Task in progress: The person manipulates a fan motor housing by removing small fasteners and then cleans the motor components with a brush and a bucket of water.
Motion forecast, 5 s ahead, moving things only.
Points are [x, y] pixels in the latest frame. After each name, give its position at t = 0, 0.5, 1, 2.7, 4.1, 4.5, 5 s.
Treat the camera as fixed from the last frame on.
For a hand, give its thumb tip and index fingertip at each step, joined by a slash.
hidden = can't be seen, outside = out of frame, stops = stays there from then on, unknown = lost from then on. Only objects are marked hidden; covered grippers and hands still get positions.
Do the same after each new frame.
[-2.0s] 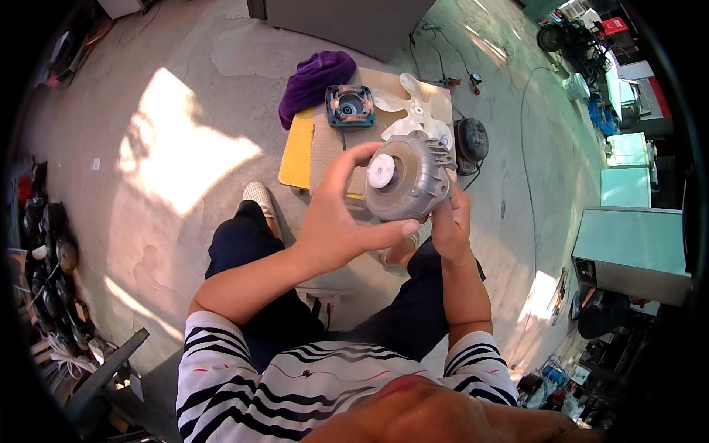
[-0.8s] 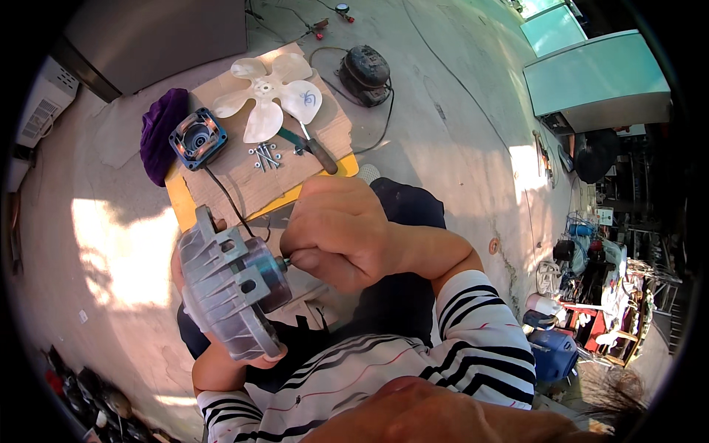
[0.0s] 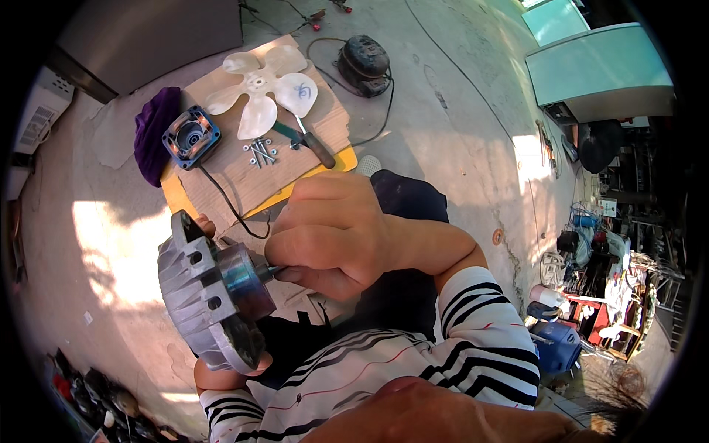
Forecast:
gray metal fan motor housing with rotor and white hub: [213, 290] [221, 220] [243, 172] [184, 165] [188, 177] [210, 166] [228, 182]
left hand: [223, 294]/[184, 222] [244, 290]/[193, 193] [262, 216]/[211, 172] [177, 193]/[203, 169] [176, 194]/[199, 170] [204, 190]/[214, 167] [226, 206]/[222, 176]
right hand: [282, 265]/[283, 255] [262, 209]/[270, 205] [273, 160]/[260, 167] [292, 109]/[285, 133] [294, 135]/[298, 127] [295, 135]/[300, 135] [312, 136]/[319, 133]

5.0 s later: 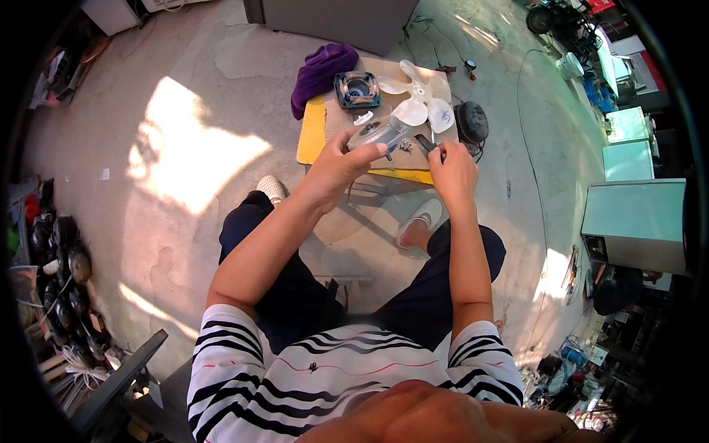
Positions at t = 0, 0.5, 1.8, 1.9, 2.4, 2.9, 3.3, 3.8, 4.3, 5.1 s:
gray metal fan motor housing with rotor and white hub: [380, 135] [387, 195] [395, 212] [395, 212] [398, 223] [395, 204] [395, 199] [392, 196] [391, 197] [392, 203]
flat dark metal blade: [425, 144] [439, 170] [417, 194] [417, 195] [421, 199] [418, 196] [415, 192] [407, 194] [407, 195] [416, 197]
left hand: [380, 146]/[367, 131] [384, 212]/[378, 177] [388, 229]/[389, 191] [385, 230]/[390, 192] [374, 240]/[397, 198] [391, 226]/[384, 179] [395, 226]/[380, 176] [394, 224]/[375, 172] [393, 225]/[373, 171] [392, 233]/[381, 174]
right hand: [434, 149]/[438, 151] [450, 181]/[448, 171] [447, 199]/[431, 190] [447, 199]/[432, 190] [446, 200]/[435, 195] [450, 210]/[432, 198] [449, 213]/[427, 195] [443, 219]/[418, 196] [440, 223]/[419, 198] [453, 217]/[429, 201]

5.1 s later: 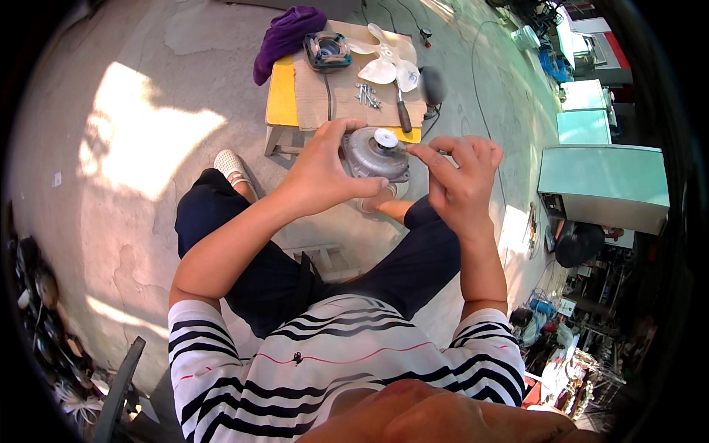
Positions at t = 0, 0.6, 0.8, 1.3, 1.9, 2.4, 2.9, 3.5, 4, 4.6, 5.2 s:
gray metal fan motor housing with rotor and white hub: [376, 155] [384, 164] [385, 166] [386, 172] [384, 169] [369, 133] [368, 145] [373, 157] [360, 151] stops
flat dark metal blade: [402, 146] [410, 148] [409, 151] [414, 148] [437, 144] [438, 152] [426, 156] [397, 150] [403, 155] [392, 165] [386, 164]
left hand: [380, 184]/[360, 128] [381, 183]/[371, 139] [381, 184]/[373, 140] [381, 190]/[380, 146] [381, 182]/[375, 145] [352, 128]/[365, 129] [376, 166]/[350, 117] [373, 156]/[359, 151] [374, 175]/[344, 123] [363, 173]/[355, 115] [355, 174]/[357, 119]
right hand: [439, 165]/[417, 149] [447, 167]/[427, 148] [446, 169]/[425, 151] [447, 168]/[429, 152] [460, 166]/[449, 150] [444, 169]/[444, 156] [431, 171]/[432, 163] [408, 167]/[409, 153] [413, 169]/[414, 159] [396, 179]/[400, 168] [392, 180]/[395, 170]

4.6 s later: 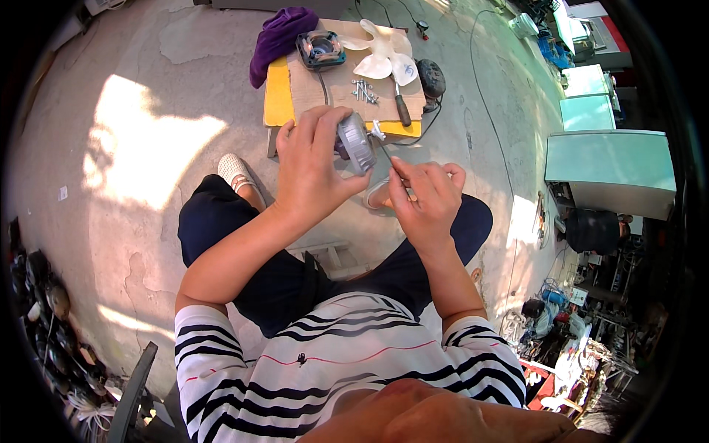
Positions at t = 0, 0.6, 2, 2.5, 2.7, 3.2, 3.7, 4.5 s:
flat dark metal blade: [390, 159] [384, 160] [387, 160] [396, 166] [404, 166] [413, 158] [411, 171] [407, 162]
left hand: [362, 170]/[349, 112] [354, 171]/[351, 116] [355, 170]/[347, 113] [360, 169]/[342, 110] [363, 166]/[338, 107] [366, 170]/[340, 112] [365, 162]/[343, 104] [361, 149]/[337, 105]
right hand: [396, 173]/[398, 163] [392, 175]/[394, 165] [396, 177]/[397, 168] [402, 177]/[403, 168] [413, 177]/[413, 169] [424, 166]/[418, 159] [418, 170]/[409, 168] [421, 179]/[426, 171]

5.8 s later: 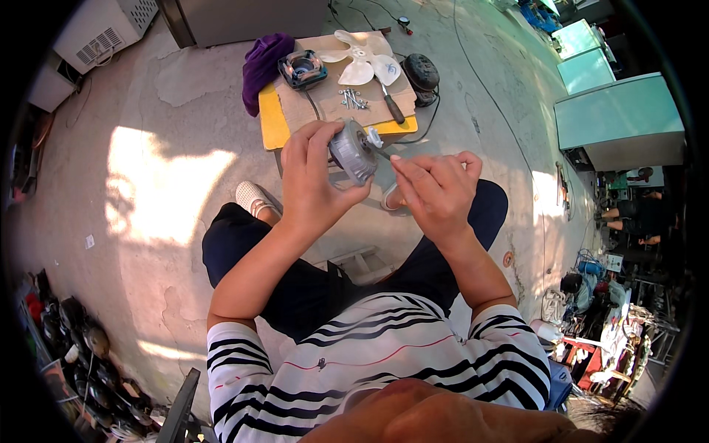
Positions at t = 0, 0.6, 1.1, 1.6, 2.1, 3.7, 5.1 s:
gray metal fan motor housing with rotor and white hub: [353, 151] [361, 154] [366, 156] [369, 158] [374, 161] [361, 151] [364, 155]
flat dark metal blade: [383, 154] [393, 154] [386, 155] [395, 145] [396, 156] [398, 137] [390, 147]
left hand: [359, 177]/[339, 124] [356, 180]/[359, 134] [360, 185]/[365, 141] [360, 189]/[372, 147] [363, 190]/[377, 153] [362, 166]/[345, 126] [363, 170]/[353, 132]
right hand: [405, 173]/[401, 160] [424, 164]/[419, 155] [417, 158]/[410, 154] [427, 140]/[419, 138] [428, 145]/[416, 143] [426, 142]/[421, 135] [424, 164]/[414, 150]

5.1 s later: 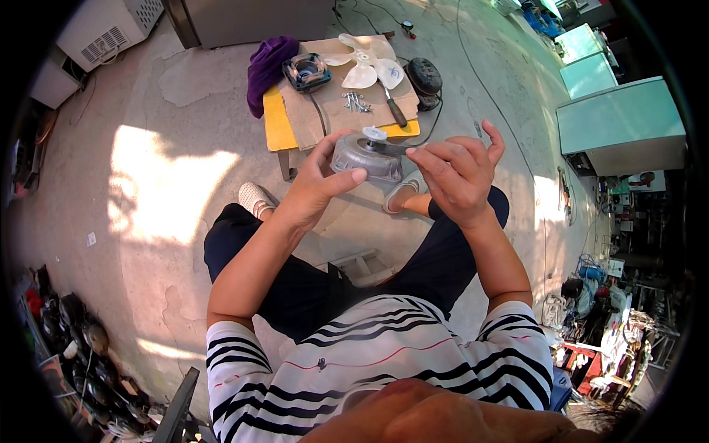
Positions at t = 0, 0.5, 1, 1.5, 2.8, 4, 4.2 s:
gray metal fan motor housing with rotor and white hub: [367, 157] [367, 156] [358, 147] [355, 147] [351, 142] [352, 150] [355, 155]
flat dark metal blade: [392, 150] [390, 158] [415, 156] [403, 164] [413, 162] [411, 156] [395, 157]
left hand: [365, 172]/[355, 134] [372, 176]/[351, 132] [358, 160]/[341, 128] [354, 155]/[343, 128] [353, 157]/[333, 121] [365, 173]/[331, 130] [369, 179]/[334, 130]
right hand: [425, 166]/[415, 153] [425, 178]/[413, 164] [436, 169]/[436, 163] [426, 180]/[421, 172] [426, 165]/[419, 161] [417, 166]/[420, 148] [409, 171]/[405, 159]

